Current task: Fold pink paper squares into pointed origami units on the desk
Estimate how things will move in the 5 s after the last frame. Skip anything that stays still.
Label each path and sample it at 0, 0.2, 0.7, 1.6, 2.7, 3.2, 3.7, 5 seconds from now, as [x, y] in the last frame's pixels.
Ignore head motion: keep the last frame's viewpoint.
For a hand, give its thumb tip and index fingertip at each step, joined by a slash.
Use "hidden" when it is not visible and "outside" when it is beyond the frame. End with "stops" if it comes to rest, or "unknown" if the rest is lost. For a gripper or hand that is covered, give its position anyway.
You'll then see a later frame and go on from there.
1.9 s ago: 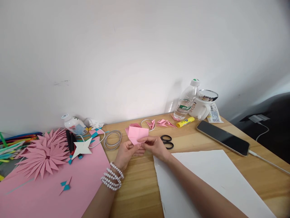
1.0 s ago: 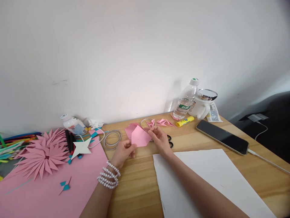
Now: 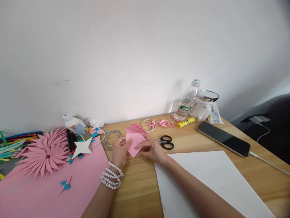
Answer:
small folded pink paper: [135, 144] [136, 143] [138, 139] [142, 142] [142, 143] [143, 144] [143, 143] [145, 140]
left hand: [134, 140]/[132, 137] [134, 140]/[132, 137] [138, 142]/[137, 136] [140, 144]/[139, 140] [140, 144]/[139, 142] [139, 144]/[138, 144] [140, 144]/[139, 144] [144, 146]/[143, 149]
right hand: [138, 155]/[135, 150] [137, 154]/[136, 151] [141, 143]/[142, 144] [141, 146]/[140, 139] [143, 146]/[141, 143] [143, 147]/[141, 141] [143, 146]/[141, 140] [144, 142]/[145, 137]

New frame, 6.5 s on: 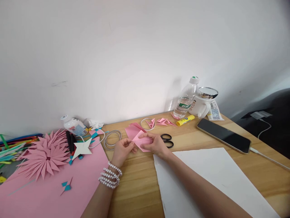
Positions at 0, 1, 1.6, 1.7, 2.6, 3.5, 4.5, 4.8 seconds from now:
small folded pink paper: [142, 140] [133, 138] [135, 139] [136, 140] [139, 139] stops
left hand: [136, 143]/[136, 146] [133, 138]/[134, 134] [133, 138]/[136, 135] [135, 139]/[138, 137] [142, 148]/[142, 141] [139, 145]/[139, 139] [139, 143]/[138, 142] [140, 144]/[138, 141]
right hand: [141, 147]/[140, 138] [140, 148]/[136, 143] [139, 155]/[137, 144] [139, 153]/[139, 145] [140, 144]/[139, 139] [141, 143]/[138, 136] [141, 144]/[140, 138] [141, 144]/[140, 138]

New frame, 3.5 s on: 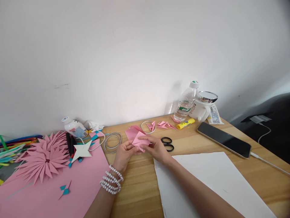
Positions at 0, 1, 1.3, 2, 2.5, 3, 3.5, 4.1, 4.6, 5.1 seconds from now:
left hand: [140, 148]/[139, 141] [140, 146]/[138, 145] [141, 147]/[138, 144] [141, 147]/[138, 144] [138, 146]/[137, 145] [138, 143]/[138, 146] [146, 150]/[144, 153] [139, 143]/[140, 153] [142, 147]/[140, 151] [140, 144]/[139, 150]
right hand: [142, 146]/[138, 139] [141, 147]/[140, 141] [142, 147]/[141, 141] [142, 147]/[140, 142] [143, 148]/[140, 142] [142, 149]/[140, 145] [143, 146]/[141, 142] [141, 150]/[141, 144] [141, 149]/[143, 136] [140, 149]/[139, 142]

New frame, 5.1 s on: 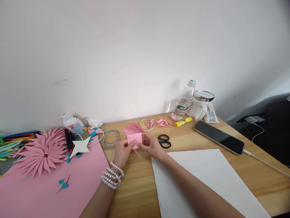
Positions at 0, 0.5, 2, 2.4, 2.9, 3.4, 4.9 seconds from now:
small folded pink paper: [135, 140] [133, 139] [139, 144] [139, 144] [140, 145] [139, 142] [134, 138]
left hand: [138, 141]/[137, 146] [135, 139]/[134, 143] [140, 146]/[142, 142] [137, 140]/[140, 141] [138, 141]/[141, 141] [138, 142]/[141, 140] [134, 140]/[135, 138]
right hand: [138, 145]/[138, 138] [139, 145]/[139, 138] [141, 140]/[140, 136] [141, 142]/[139, 135] [141, 144]/[139, 135] [142, 140]/[140, 137] [138, 146]/[136, 147]

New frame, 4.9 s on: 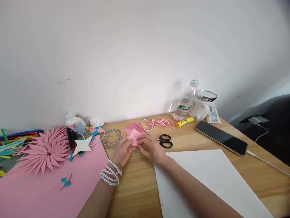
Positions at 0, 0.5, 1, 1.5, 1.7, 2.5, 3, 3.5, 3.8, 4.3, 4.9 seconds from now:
left hand: [136, 140]/[136, 138] [138, 142]/[140, 136] [139, 141]/[140, 135] [135, 140]/[134, 136] [135, 140]/[134, 137] [134, 140]/[132, 135] [134, 139]/[132, 135] [136, 141]/[135, 140] [136, 141]/[135, 139] [136, 140]/[137, 140] [140, 143]/[137, 145]
right hand: [139, 146]/[137, 146] [141, 144]/[138, 146] [140, 142]/[140, 142] stops

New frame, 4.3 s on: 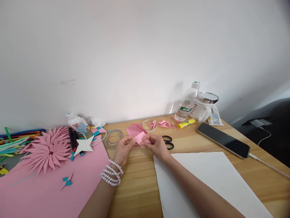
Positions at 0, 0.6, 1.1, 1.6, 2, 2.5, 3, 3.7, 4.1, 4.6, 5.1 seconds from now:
small folded pink paper: [140, 139] [140, 140] [141, 139] [142, 139] [141, 137] [137, 140] [141, 143] [138, 143] stops
left hand: [138, 141]/[138, 140] [141, 144]/[138, 145] [141, 142]/[138, 145] [142, 145]/[141, 141] [138, 141]/[138, 139] [133, 139]/[133, 134] [139, 140]/[141, 142] [138, 140]/[139, 142] [138, 140]/[139, 145] [141, 141]/[141, 147] [144, 145]/[143, 147]
right hand: [141, 144]/[143, 143] [141, 147]/[142, 142] [140, 147]/[143, 135] [142, 146]/[143, 135] [143, 143]/[145, 135] [143, 144]/[142, 136] [143, 141]/[145, 139] [142, 143]/[142, 141] [139, 149]/[138, 147] [140, 147]/[140, 137] [144, 141]/[142, 138]

